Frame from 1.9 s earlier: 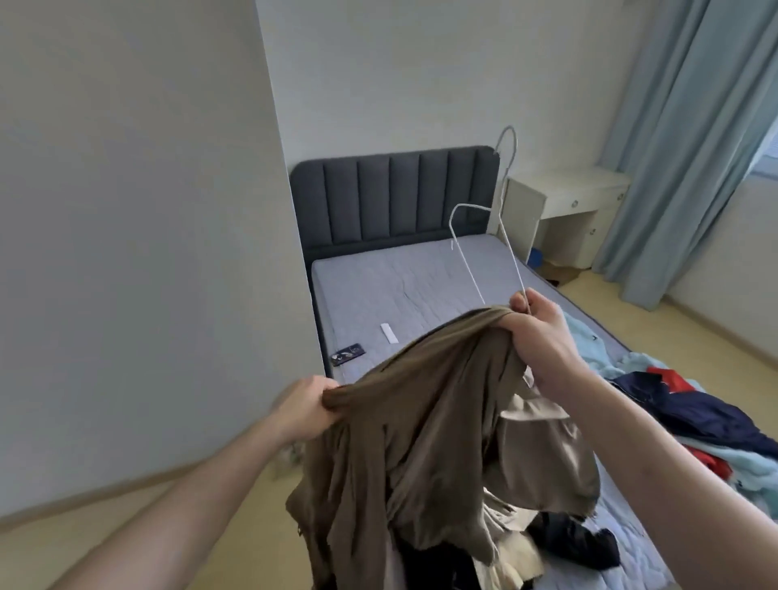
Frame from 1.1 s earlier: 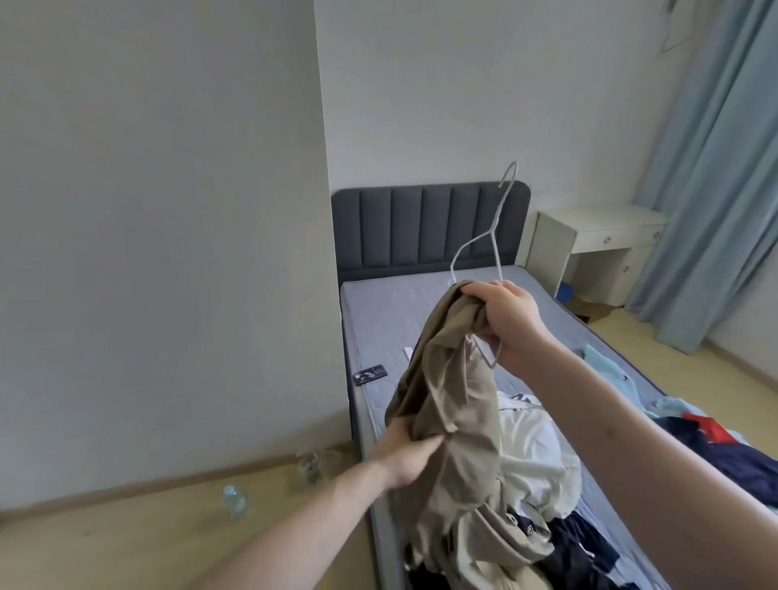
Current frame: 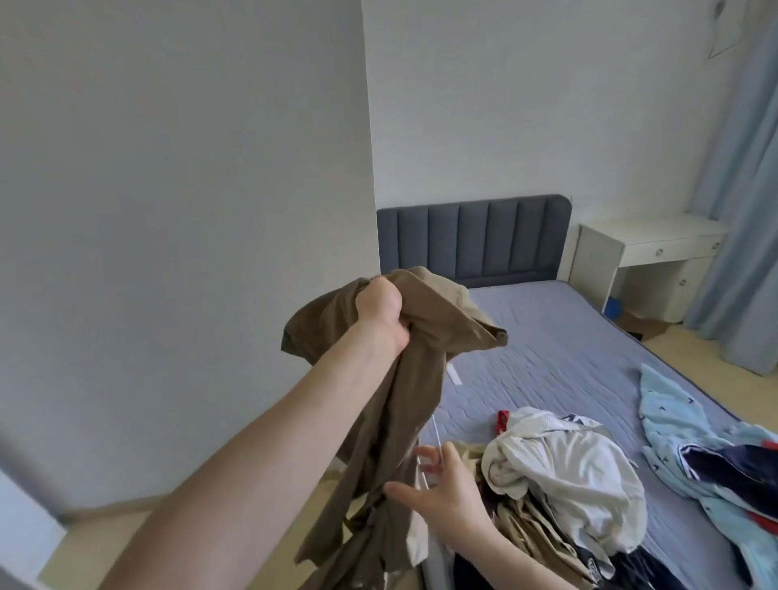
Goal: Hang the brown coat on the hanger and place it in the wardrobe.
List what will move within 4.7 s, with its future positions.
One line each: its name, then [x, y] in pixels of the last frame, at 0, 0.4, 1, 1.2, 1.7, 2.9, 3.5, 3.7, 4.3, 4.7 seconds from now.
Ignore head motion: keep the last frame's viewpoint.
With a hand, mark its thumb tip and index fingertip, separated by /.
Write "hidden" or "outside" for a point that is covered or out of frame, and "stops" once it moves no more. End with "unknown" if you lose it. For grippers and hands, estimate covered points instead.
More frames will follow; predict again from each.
brown coat: [389, 408] [406, 360] [417, 409] [436, 414] [404, 407] [428, 487] [374, 471] [367, 465] [433, 478] [397, 484]
white wire hanger: [435, 438] [446, 384] [554, 285] [570, 277] [521, 270] [493, 317] [423, 355] [435, 341] [423, 283] [453, 284]
left hand: [386, 285]/[400, 279] [381, 238]/[395, 220] [296, 264]/[306, 270] [309, 262]/[317, 274] [376, 221]/[397, 242] [376, 430]/[398, 437] [372, 340]/[390, 347] [347, 334]/[356, 345] [448, 432]/[409, 409] [376, 367]/[385, 372]
right hand: [383, 485]/[418, 462] [370, 428]/[407, 419] [521, 319]/[541, 332] [547, 308]/[563, 321] [461, 337]/[496, 323] [467, 370]/[473, 365] [404, 469]/[417, 446] [426, 394]/[451, 414] [427, 323]/[450, 340] [461, 326]/[493, 347]

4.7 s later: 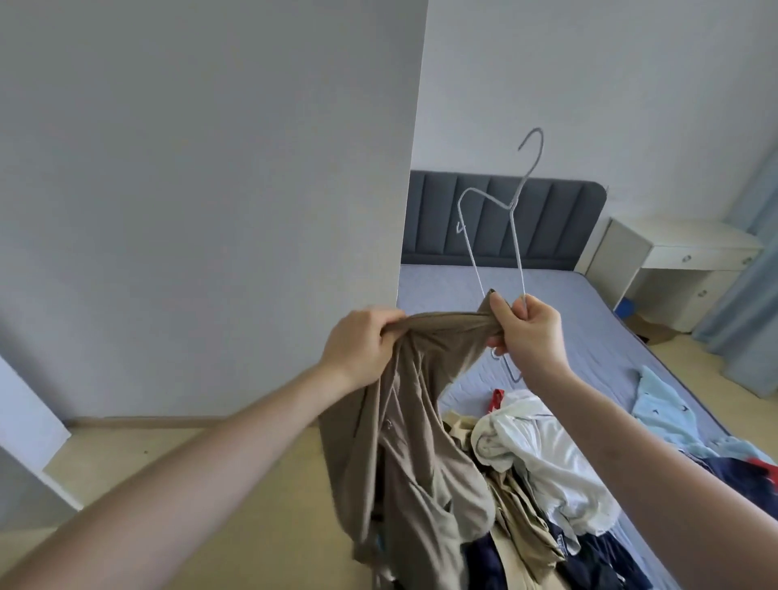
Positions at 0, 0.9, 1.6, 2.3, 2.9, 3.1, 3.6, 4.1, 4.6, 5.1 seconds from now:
brown coat: [407, 438] [387, 393] [493, 392] [475, 429] [431, 390] [409, 434] [404, 426] [461, 421] [358, 416] [277, 397]
white wire hanger: [496, 249] [459, 329] [565, 251] [621, 307] [596, 276] [514, 319] [541, 255] [500, 260] [501, 311] [443, 330]
left hand: [401, 323]/[408, 330] [377, 228]/[364, 266] [359, 305]/[349, 307] [383, 317]/[381, 319] [395, 254]/[409, 281] [412, 281]/[426, 286] [423, 340]/[398, 292] [411, 335]/[392, 349] [364, 286]/[360, 297] [306, 266]/[310, 281]
right hand: [496, 295]/[527, 320] [438, 380]/[454, 385] [528, 286]/[552, 302] [562, 344]/[584, 357] [530, 325]/[544, 340] [422, 395]/[453, 400] [493, 320]/[524, 329] [508, 315]/[546, 319] [578, 325]/[556, 359] [537, 343]/[540, 391]

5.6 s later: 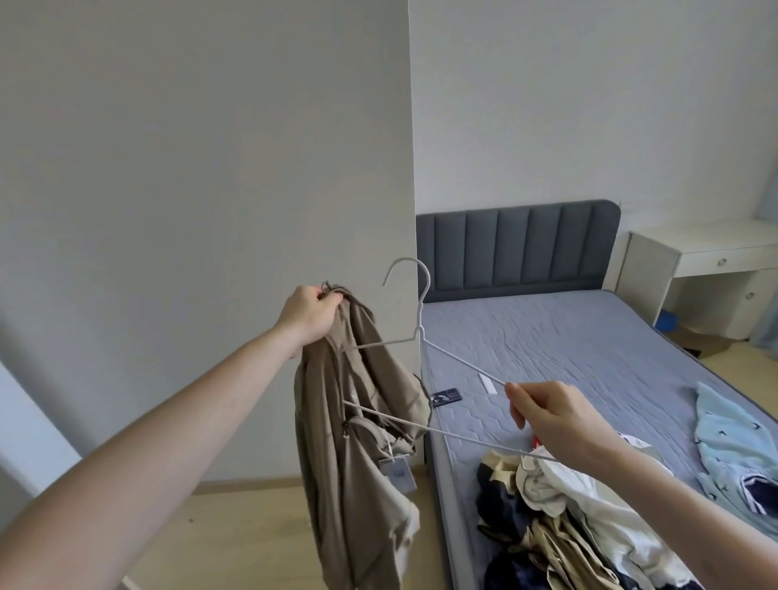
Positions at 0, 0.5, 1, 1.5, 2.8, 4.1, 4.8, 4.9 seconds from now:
brown coat: [353, 444] [409, 424] [418, 398] [395, 385] [406, 409] [439, 397] [272, 436] [214, 442]
white wire hanger: [423, 383] [472, 361] [486, 344] [487, 285] [427, 288] [414, 291] [221, 353] [166, 366]
left hand: [337, 292]/[331, 313] [423, 273]/[441, 284] [432, 280]/[430, 287] [417, 226]/[408, 235] [343, 254]/[343, 251] [363, 297]/[373, 309] [185, 370]/[196, 368] [117, 386]/[129, 377]
right hand: [506, 383]/[520, 425] [531, 386]/[554, 433] [565, 369]/[540, 404] [446, 416]/[451, 444] [572, 295]/[560, 317] [498, 305]/[490, 312] [271, 370]/[293, 374] [222, 384]/[238, 392]

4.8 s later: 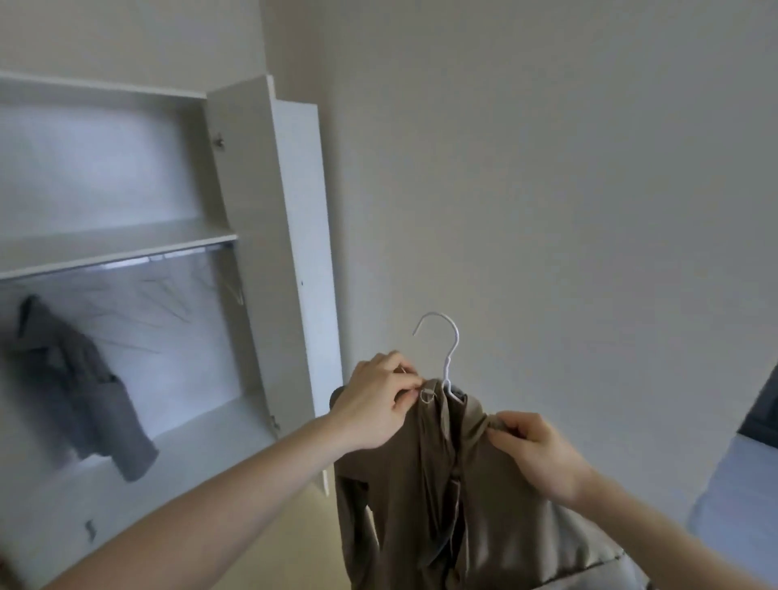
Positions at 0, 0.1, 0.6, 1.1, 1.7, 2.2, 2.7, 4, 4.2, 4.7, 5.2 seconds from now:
brown coat: [456, 505] [407, 466] [252, 375] [211, 343] [165, 342] [131, 347] [134, 336] [83, 350] [89, 349] [86, 350] [83, 336]
white wire hanger: [450, 389] [406, 372] [258, 304] [196, 284] [135, 284] [107, 297] [101, 290] [54, 290] [47, 290] [45, 294] hidden
white wire hanger: [115, 328] [115, 328] [115, 328] [115, 328] [115, 328] [115, 328] [147, 331] [147, 328] [143, 329] [132, 340] [126, 343]
left hand: [416, 387]/[425, 388] [369, 370]/[379, 365] [206, 341]/[210, 339] [217, 319]/[208, 337] [151, 319]/[152, 319] [121, 328]/[123, 331] [117, 315]/[120, 317] [71, 314]/[68, 315] [66, 314]/[66, 317] [66, 324]/[58, 330] [126, 316]/[126, 325]
right hand: [486, 435]/[506, 455] [437, 415]/[447, 432] [270, 339]/[264, 349] [204, 311]/[199, 314] [141, 306]/[135, 311] [152, 313]/[153, 310] [144, 320]/[148, 313] [141, 316]/[144, 323] [137, 318]/[139, 324] [125, 327]/[128, 327] [121, 329]/[124, 327]

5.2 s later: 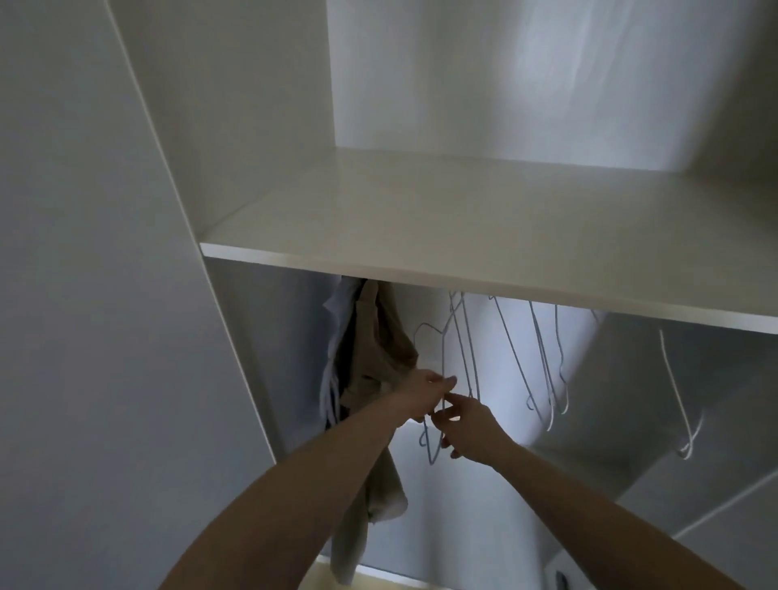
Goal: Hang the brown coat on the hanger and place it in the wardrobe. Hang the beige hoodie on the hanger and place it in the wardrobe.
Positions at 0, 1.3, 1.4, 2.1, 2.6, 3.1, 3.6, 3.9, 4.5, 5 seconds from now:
white wire hanger: [434, 377] [396, 445] [390, 456] outside hidden hidden hidden hidden hidden hidden
left hand: [455, 378]/[447, 386] [381, 478]/[395, 496] [376, 495]/[384, 511] outside unknown
right hand: [434, 414]/[441, 394] [468, 441]/[461, 432] [465, 460]/[457, 448] outside unknown

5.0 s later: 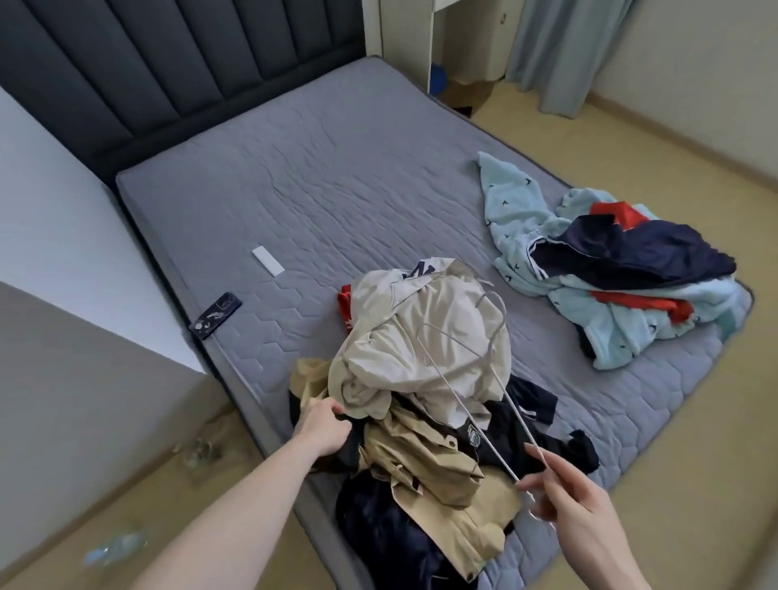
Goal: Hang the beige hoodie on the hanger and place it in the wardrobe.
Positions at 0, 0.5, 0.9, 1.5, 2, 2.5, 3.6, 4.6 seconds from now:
white wire hanger: [480, 395] [463, 382] [490, 336] [582, 269] outside hidden hidden hidden
beige hoodie: [422, 341] [420, 339] [430, 344] [333, 431] [199, 518] outside outside outside
left hand: [347, 423]/[344, 413] [359, 379]/[357, 376] [382, 292]/[381, 292] unknown
right hand: [544, 472]/[523, 449] [505, 460]/[489, 447] [528, 411]/[508, 409] [565, 365]/[591, 338] [504, 340]/[621, 354] unknown

